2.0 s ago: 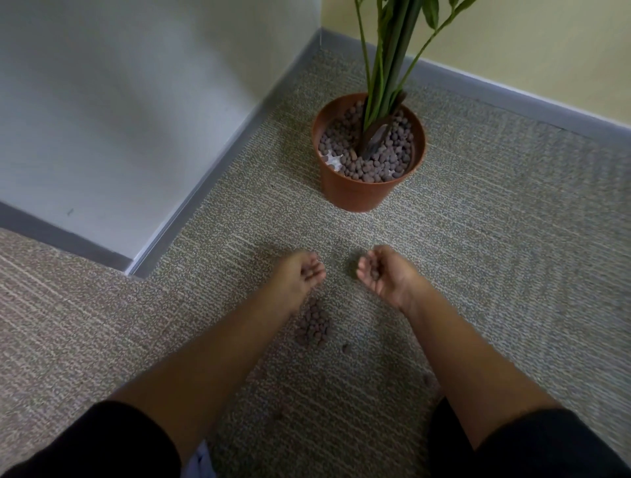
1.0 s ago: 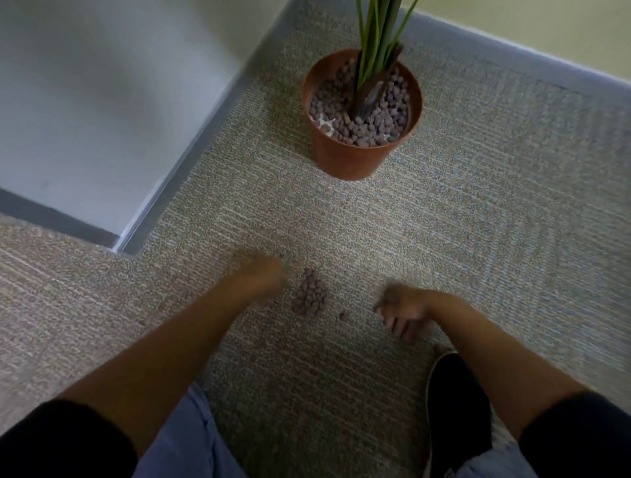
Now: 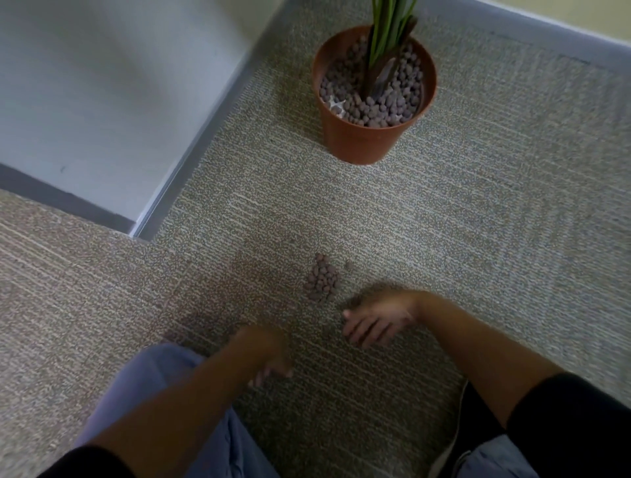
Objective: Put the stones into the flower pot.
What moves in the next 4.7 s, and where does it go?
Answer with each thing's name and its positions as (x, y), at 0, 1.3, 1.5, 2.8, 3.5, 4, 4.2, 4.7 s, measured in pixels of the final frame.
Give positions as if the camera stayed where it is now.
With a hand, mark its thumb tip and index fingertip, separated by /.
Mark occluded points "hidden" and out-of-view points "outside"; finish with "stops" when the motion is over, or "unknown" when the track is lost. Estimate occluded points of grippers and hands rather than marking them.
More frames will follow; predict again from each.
handful of brown stones: (321, 278) (328, 274) (330, 275) (334, 263) (367, 109) hidden hidden hidden
left hand: (290, 374)/(264, 379) (314, 297)/(310, 275) (318, 300)/(310, 269) (314, 255)/(323, 259) (329, 79)/(358, 96) (326, 163)/(336, 171) (300, 254)/(290, 237) (321, 264)/(318, 256)
right hand: (343, 310)/(343, 335) (357, 279)/(366, 272) (342, 297)/(348, 266) (354, 253)/(343, 241) (399, 100)/(374, 90) (368, 187)/(361, 192) (341, 254)/(339, 250) (332, 266)/(332, 258)

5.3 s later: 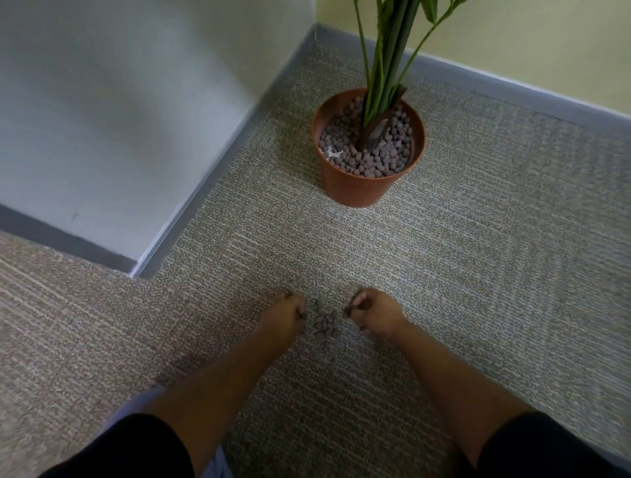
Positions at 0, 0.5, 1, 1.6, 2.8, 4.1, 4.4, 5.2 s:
handful of brown stones: (351, 309) (344, 231) (365, 155) hidden hidden hidden hidden hidden
handful of brown stones: (325, 322) (325, 322) (325, 322) (325, 322) (328, 313) (357, 299) (354, 287) (371, 160)
left hand: (300, 321)/(304, 315) (334, 228)/(333, 221) (347, 153)/(338, 153) (307, 326)/(292, 285) (319, 323)/(319, 302) (310, 325)/(313, 320) (308, 292)/(310, 293) (366, 130)/(377, 135)
right hand: (350, 312)/(355, 307) (353, 221)/(354, 219) (390, 143)/(378, 149) (355, 311)/(356, 305) (339, 320)/(338, 299) (353, 294)/(357, 292) (350, 277)/(354, 274) (379, 160)/(389, 154)

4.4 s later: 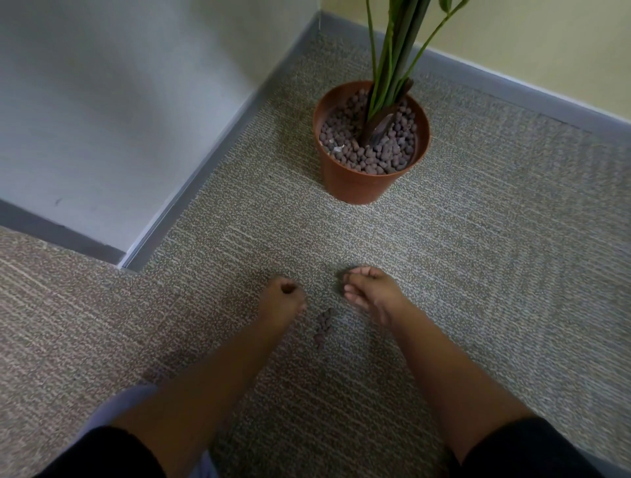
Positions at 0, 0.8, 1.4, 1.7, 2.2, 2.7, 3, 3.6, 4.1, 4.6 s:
handful of brown stones: (350, 286) (373, 155) hidden hidden hidden hidden hidden hidden hidden hidden
handful of brown stones: (323, 326) (323, 326) (328, 318) (324, 323) (324, 317) (321, 316) (314, 318) (304, 298) (314, 188) hidden
left hand: (303, 289)/(304, 290) (370, 124)/(381, 130) (324, 334)/(299, 319) (322, 332)/(308, 307) (313, 329)/(312, 317) (311, 323)/(310, 318) (311, 322)/(311, 321) (300, 284)/(308, 286) (313, 165)/(327, 171) (343, 153)/(342, 157)
right hand: (346, 276)/(350, 273) (381, 156)/(392, 150) (335, 330)/(321, 300) (332, 332)/(323, 307) (333, 323)/(328, 316) (331, 326)/(329, 313) (320, 324)/(320, 315) (333, 283)/(330, 279) (386, 165)/(388, 162) (391, 178)/(395, 173)

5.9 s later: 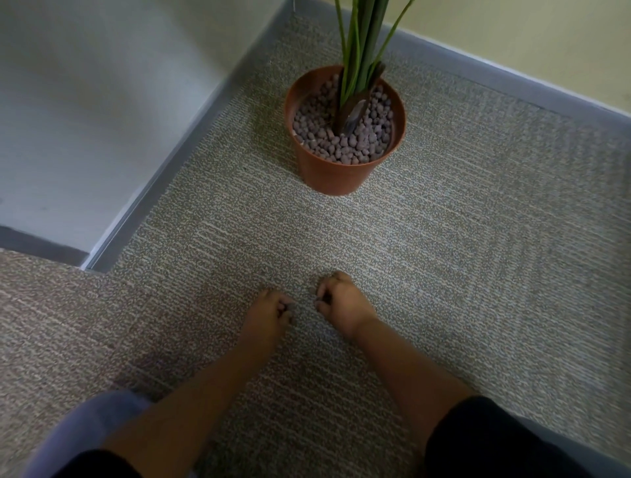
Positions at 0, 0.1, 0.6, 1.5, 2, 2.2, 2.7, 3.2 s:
handful of brown stones: (285, 309) (282, 308) (250, 314) (332, 143) hidden hidden hidden hidden
left hand: (285, 312)/(287, 304) (281, 309)/(281, 302) (250, 303)/(260, 304) (301, 103)/(330, 126) (295, 137)/(308, 138) (265, 227)/(269, 206) (260, 302)/(273, 274) (255, 288)/(260, 277)
right hand: (319, 301)/(320, 296) (317, 294)/(318, 289) (316, 300)/(314, 296) (361, 155)/(344, 144) (363, 145)/(354, 143) (314, 237)/(309, 248) (292, 329)/(286, 324) (311, 279)/(305, 280)

